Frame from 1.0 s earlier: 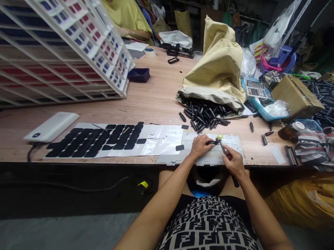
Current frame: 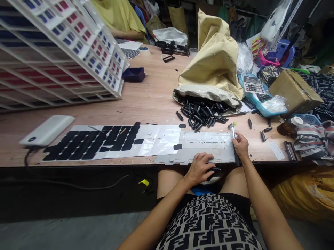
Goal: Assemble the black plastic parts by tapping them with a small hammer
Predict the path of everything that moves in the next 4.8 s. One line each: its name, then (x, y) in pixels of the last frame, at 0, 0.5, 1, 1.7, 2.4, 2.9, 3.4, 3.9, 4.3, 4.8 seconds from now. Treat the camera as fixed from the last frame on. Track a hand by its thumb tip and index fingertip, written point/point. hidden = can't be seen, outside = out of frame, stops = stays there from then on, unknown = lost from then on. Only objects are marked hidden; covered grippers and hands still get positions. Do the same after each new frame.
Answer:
small hammer with yellow tip: (235, 142) (235, 143) (235, 143) (233, 147) (224, 152) (234, 143) stops
black plastic part: hidden (189, 122) (195, 131) (211, 139) (209, 138) (210, 139) (213, 157) hidden hidden hidden
black plastic part: (180, 116) (180, 116) (180, 116) (180, 116) (180, 116) (180, 116) (180, 116) (180, 116) (179, 115) (213, 139)
left hand: (213, 171)/(216, 167) (193, 124)/(191, 128) (199, 133)/(198, 132) (210, 141)/(211, 138) (210, 141)/(211, 137) (210, 141)/(211, 138) (213, 159)/(214, 155) (204, 144)/(203, 145) (183, 119)/(179, 120) (209, 141)/(209, 139)
right hand: (233, 139)/(233, 133) (233, 139)/(233, 133) (233, 140)/(233, 133) (229, 143)/(229, 135) (220, 151)/(218, 141) (232, 141)/(232, 134) (234, 139)/(234, 132) stops

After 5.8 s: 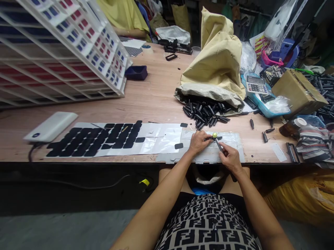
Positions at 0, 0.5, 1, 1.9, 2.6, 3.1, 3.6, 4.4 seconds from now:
small hammer with yellow tip: (224, 153) (228, 151) (237, 142) (237, 142) (236, 142) (227, 152) (226, 152) (233, 144)
black plastic part: hidden hidden hidden (201, 126) (211, 138) (211, 137) (211, 137) (213, 142)
left hand: (212, 139)/(212, 137) (212, 139)/(212, 137) (213, 142)/(213, 141) (202, 129)/(201, 126) (211, 140)/(211, 138) (211, 139)/(211, 136) (211, 139)/(211, 136) (211, 145)/(212, 142)
right hand: (221, 152)/(218, 142) (226, 148)/(224, 139) (235, 138)/(236, 131) (236, 138)/(236, 132) (235, 138)/(236, 131) (223, 150)/(221, 140) (223, 151)/(221, 141) (232, 141)/(231, 134)

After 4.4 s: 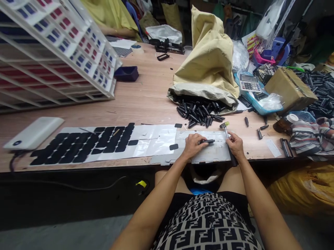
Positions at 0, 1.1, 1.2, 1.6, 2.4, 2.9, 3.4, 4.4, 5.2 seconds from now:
small hammer with yellow tip: (229, 142) (229, 142) (229, 142) (228, 143) (227, 147) (218, 151) (223, 149) (230, 143) (229, 144)
black plastic part: hidden (192, 125) (191, 124) (194, 128) (210, 136) (208, 136) (209, 136) hidden hidden
left hand: (207, 144)/(207, 141) (194, 129)/(192, 127) (192, 126)/(190, 123) (194, 132)/(192, 130) (208, 139)/(207, 136) (208, 139)/(206, 137) (208, 139)/(206, 137) (209, 172)/(210, 167) (198, 125)/(196, 126)
right hand: (227, 139)/(226, 132) (227, 139)/(226, 132) (227, 139)/(226, 132) (227, 139)/(226, 132) (223, 144)/(222, 136) (216, 151)/(213, 141) (221, 147)/(219, 139) (227, 140)/(227, 133) (228, 140)/(226, 133)

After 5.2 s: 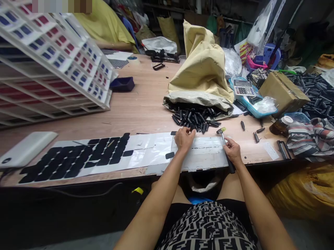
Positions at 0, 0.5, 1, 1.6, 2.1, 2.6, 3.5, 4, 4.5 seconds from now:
small hammer with yellow tip: (226, 149) (226, 148) (216, 154) (218, 155) (227, 144) (227, 143) (226, 144) (226, 145) (216, 156)
black plastic part: (190, 130) (204, 142) (203, 141) (203, 142) (204, 144) hidden hidden hidden hidden
black plastic part: hidden hidden hidden hidden hidden hidden (194, 130) (206, 143) (205, 142)
left hand: (194, 131)/(192, 132) (204, 144)/(203, 142) (204, 144)/(203, 141) (204, 144)/(202, 142) (205, 147)/(203, 145) (206, 184)/(209, 177) (196, 133)/(194, 133) (203, 145)/(203, 142) (203, 144)/(203, 141)
right hand: (224, 145)/(223, 138) (223, 145)/(223, 138) (214, 153)/(211, 144) (216, 152)/(213, 143) (225, 140)/(224, 134) (225, 140)/(224, 134) (225, 140)/(224, 134) (223, 143)/(222, 135) (213, 154)/(210, 145)

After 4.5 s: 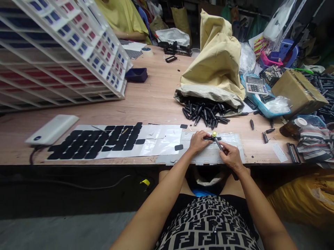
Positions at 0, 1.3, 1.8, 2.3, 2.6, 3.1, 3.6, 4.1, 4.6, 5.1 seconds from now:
small hammer with yellow tip: (224, 153) (237, 141) (236, 142) (236, 141) (237, 141) (223, 152) (225, 153) (236, 144) stops
black plastic part: (213, 138) (213, 173) hidden hidden hidden hidden hidden hidden hidden hidden
black plastic part: hidden hidden (197, 121) (211, 138) (212, 138) (211, 137) (211, 138) (212, 138) (217, 169) hidden
left hand: (211, 141)/(211, 138) (213, 177)/(214, 173) (200, 122)/(197, 122) (209, 139)/(209, 137) (211, 140)/(211, 137) (211, 140)/(211, 137) (211, 140)/(211, 137) (211, 139)/(211, 138) (215, 168)/(215, 167) (216, 173)/(215, 169)
right hand: (222, 151)/(218, 142) (235, 137)/(235, 130) (235, 137)/(235, 130) (235, 137)/(235, 130) (235, 137)/(236, 130) (220, 152)/(217, 143) (224, 151)/(221, 142) (234, 140)/(233, 134) stops

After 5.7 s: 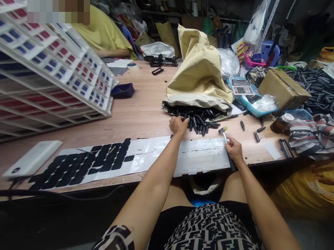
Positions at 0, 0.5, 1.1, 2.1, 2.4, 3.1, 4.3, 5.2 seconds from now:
small hammer with yellow tip: (228, 147) (227, 147) (221, 155) (226, 152) (227, 151) (227, 151) (227, 151) (218, 154)
black plastic part: (184, 119) (204, 145) (204, 144) (204, 144) (204, 146) hidden hidden hidden
left hand: (187, 119)/(184, 119) (204, 148)/(204, 144) (204, 146)/(204, 143) (204, 145)/(204, 143) (203, 147)/(204, 144) (209, 178)/(208, 171) (205, 147)/(205, 144) (205, 146)/(205, 143)
right hand: (226, 144)/(225, 137) (225, 144)/(225, 137) (219, 153)/(216, 144) (223, 150)/(221, 141) (224, 147)/(223, 140) (224, 147)/(223, 140) (224, 147)/(223, 140) (216, 155)/(212, 146)

